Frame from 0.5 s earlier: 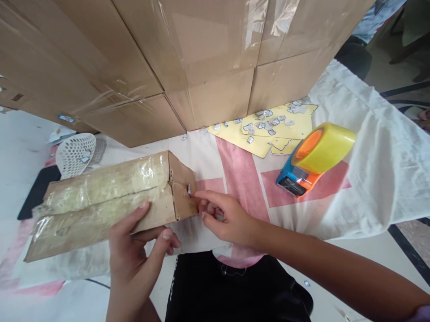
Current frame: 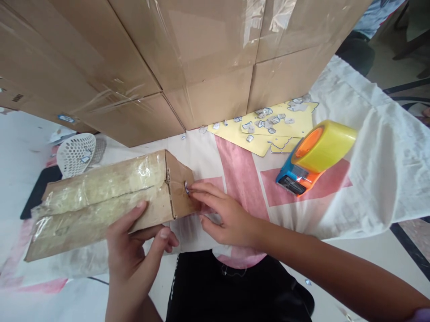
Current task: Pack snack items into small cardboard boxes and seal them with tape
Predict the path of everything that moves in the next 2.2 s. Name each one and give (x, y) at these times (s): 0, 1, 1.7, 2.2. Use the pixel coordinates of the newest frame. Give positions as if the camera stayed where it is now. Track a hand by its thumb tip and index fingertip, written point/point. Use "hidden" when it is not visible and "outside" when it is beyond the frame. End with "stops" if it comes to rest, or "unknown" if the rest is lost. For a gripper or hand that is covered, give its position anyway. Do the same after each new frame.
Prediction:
small taped cardboard box: (112, 201) (107, 205) (106, 211) (109, 209)
left hand: (168, 231)/(143, 207) (169, 232)/(143, 208) (168, 234)/(143, 210) (157, 247)/(142, 226)
right hand: (203, 217)/(185, 195) (204, 207)/(178, 191) (202, 211)/(180, 186) (192, 243)/(195, 166)

